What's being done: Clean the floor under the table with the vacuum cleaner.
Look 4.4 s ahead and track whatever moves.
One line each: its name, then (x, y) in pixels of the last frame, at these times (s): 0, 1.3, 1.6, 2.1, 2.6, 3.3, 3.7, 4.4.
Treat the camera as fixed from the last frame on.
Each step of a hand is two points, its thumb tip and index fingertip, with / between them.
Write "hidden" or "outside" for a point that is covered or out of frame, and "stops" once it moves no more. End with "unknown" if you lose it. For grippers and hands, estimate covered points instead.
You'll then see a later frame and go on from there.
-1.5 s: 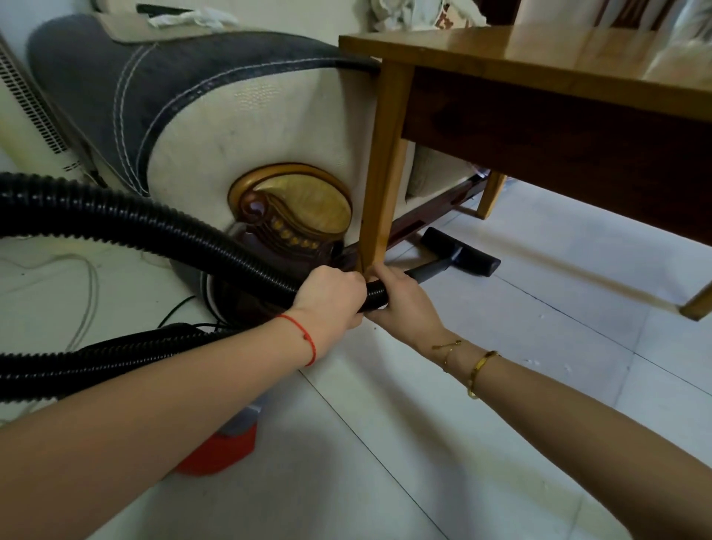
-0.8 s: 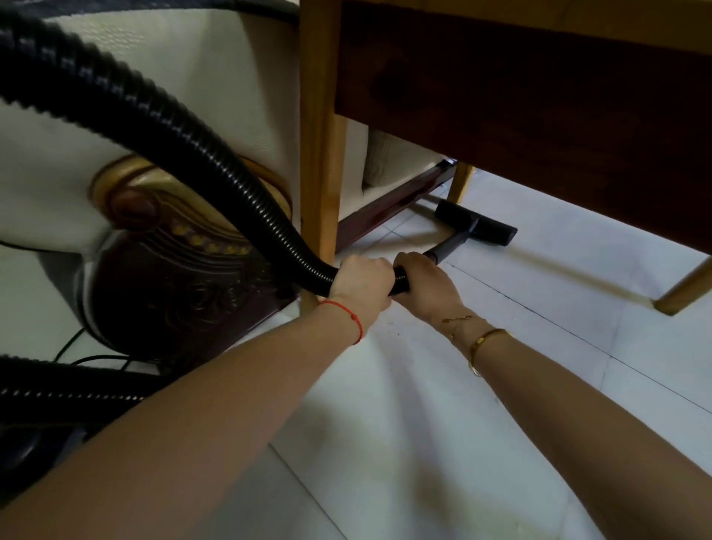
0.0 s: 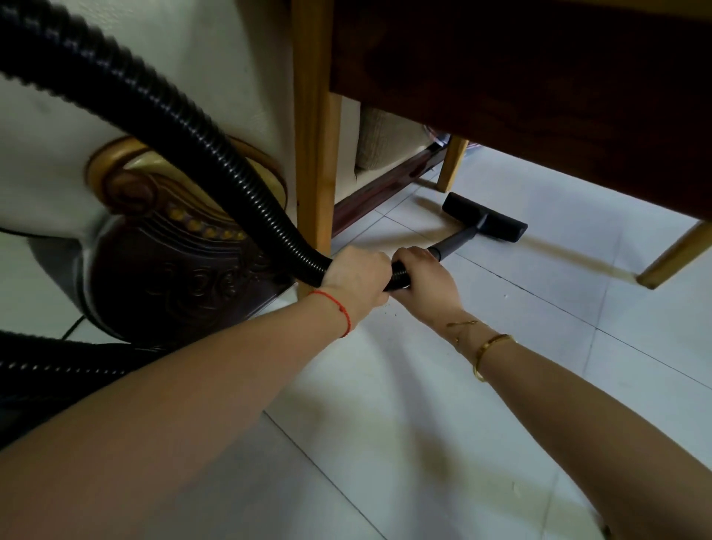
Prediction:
black vacuum hose and wand with floor nozzle: (438, 252) (533, 263) (518, 272) (486, 309) (554, 328) (586, 320) (502, 314) (353, 287)
left hand: (387, 275)/(376, 257) (481, 279)/(476, 264) (456, 286)/(446, 267) (391, 301)/(380, 275) (455, 305)/(446, 279) (502, 310)/(491, 292) (420, 302)/(410, 282) (265, 310)/(250, 288)
right hand: (387, 284)/(398, 274) (480, 289)/(489, 276) (454, 294)/(467, 285) (386, 305)/(416, 303) (453, 310)/(481, 312) (502, 318)/(523, 315) (419, 312)/(437, 307) (267, 315)/(279, 300)

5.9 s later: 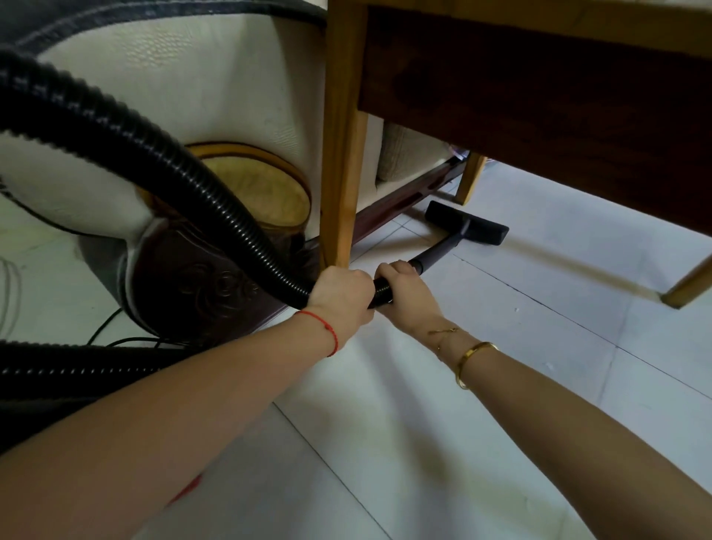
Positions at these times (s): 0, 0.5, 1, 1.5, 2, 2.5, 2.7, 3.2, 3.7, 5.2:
black vacuum hose and wand with floor nozzle: (421, 263) (417, 282) (468, 270) (503, 263) (492, 258) (464, 240) (438, 234) (488, 213) outside hidden
left hand: (371, 291)/(359, 277) (344, 315)/(333, 290) (414, 291)/(404, 272) (451, 282)/(440, 266) (426, 281)/(410, 265) (366, 283)/(352, 248) (308, 323)/(275, 290) unknown
right hand: (373, 302)/(380, 287) (345, 319)/(361, 308) (415, 302)/(428, 288) (453, 290)/(462, 275) (428, 307)/(438, 286) (373, 343)/(383, 297) (327, 380)/(342, 309) (404, 462)/(385, 349) outside unknown

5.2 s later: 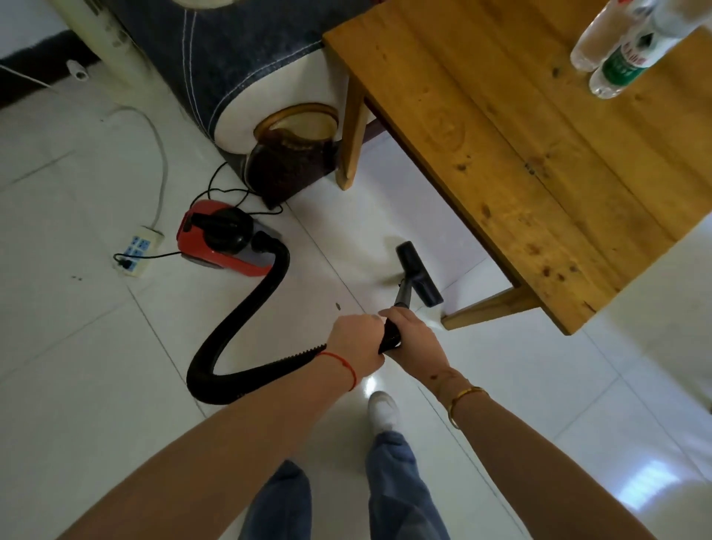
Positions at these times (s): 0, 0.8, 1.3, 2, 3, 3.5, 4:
black vacuum hose and wand with floor nozzle: (402, 303) (301, 363) (277, 330) (290, 194) (282, 205) (293, 189) (289, 272)
left hand: (377, 336)/(376, 323) (289, 385)/(278, 386) (265, 390)/(251, 385) (283, 235)/(271, 233) (296, 249)/(290, 256) (316, 227)/(312, 236) (288, 325)/(279, 325)
right hand: (379, 347)/(379, 318) (304, 372)/(300, 361) (277, 370)/(271, 361) (292, 239)/(287, 230) (301, 245)/(295, 244) (315, 222)/(309, 224) (298, 312)/(292, 308)

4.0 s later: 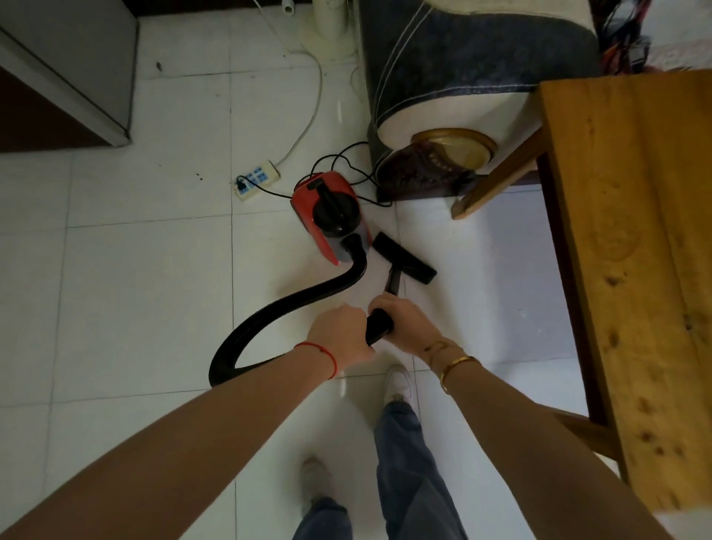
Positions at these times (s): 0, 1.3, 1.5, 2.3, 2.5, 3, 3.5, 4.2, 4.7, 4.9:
black vacuum hose and wand with floor nozzle: (390, 291) (495, 405) (508, 405) outside outside outside outside outside outside outside
red and grey vacuum canister: (332, 215) (332, 215) (332, 215) (339, 407) (348, 457) outside outside outside outside outside
left hand: (368, 341)/(361, 336) (461, 445)/(459, 430) (482, 448)/(471, 429) outside outside outside outside outside outside outside
right hand: (375, 327)/(372, 320) (464, 431)/(468, 422) (474, 428)/(477, 417) outside outside outside outside outside outside outside

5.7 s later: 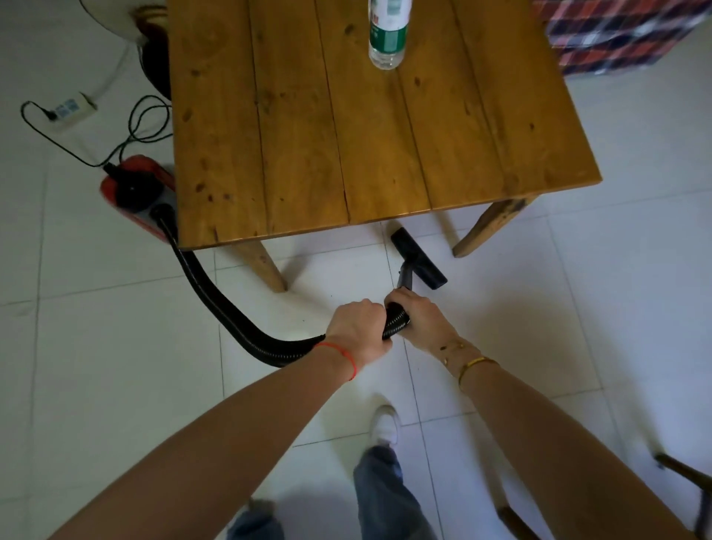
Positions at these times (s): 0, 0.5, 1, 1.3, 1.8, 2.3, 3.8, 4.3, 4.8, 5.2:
black vacuum hose and wand with floor nozzle: (404, 285) (373, 313) (331, 343) (367, 285) (384, 245) (348, 296) (371, 261) (338, 300) (364, 292) (395, 259)
red and grey vacuum canister: (140, 195) (164, 211) stops
left hand: (387, 326)/(375, 316) (352, 363)/(339, 353) (308, 398)/(296, 394) (352, 328)/(344, 320) (371, 278)/(367, 270) (334, 331)/(329, 332) (338, 286)/(337, 280) (298, 329)/(294, 318) (324, 316)/(321, 307) (356, 281)/(356, 274)
right hand: (394, 325)/(388, 313) (359, 357)/(355, 343) (327, 376)/(319, 367) (366, 314)/(362, 309) (380, 265)/(377, 257) (342, 312)/(338, 304) (354, 272)/(356, 265) (312, 314)/(313, 303) (340, 301)/(343, 292) (376, 269)/(376, 261)

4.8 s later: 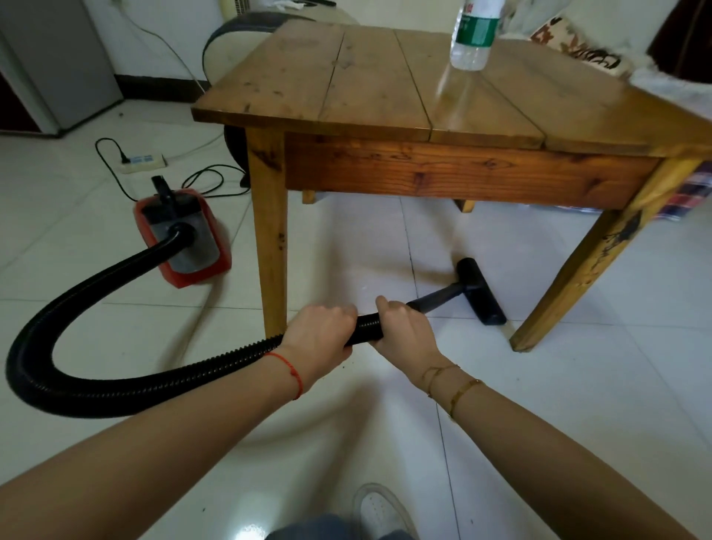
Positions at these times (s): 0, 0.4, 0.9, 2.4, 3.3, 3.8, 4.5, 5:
black vacuum hose and wand with floor nozzle: (416, 306) (456, 289) (422, 275) (430, 244) (306, 277) (316, 267) (391, 235) (397, 249)
left hand: (350, 327)/(348, 314) (399, 306)/(400, 298) (371, 294)/(368, 285) (395, 271)/(397, 262) (283, 320)/(275, 310) (296, 306)/(292, 295) (367, 264)/(370, 253) (367, 278)/(367, 268)
right hand: (373, 327)/(380, 312) (422, 310)/(424, 299) (385, 299)/(389, 288) (415, 268)/(412, 263) (298, 317)/(288, 307) (315, 302)/(305, 291) (382, 260)/(379, 253) (383, 278)/(382, 268)

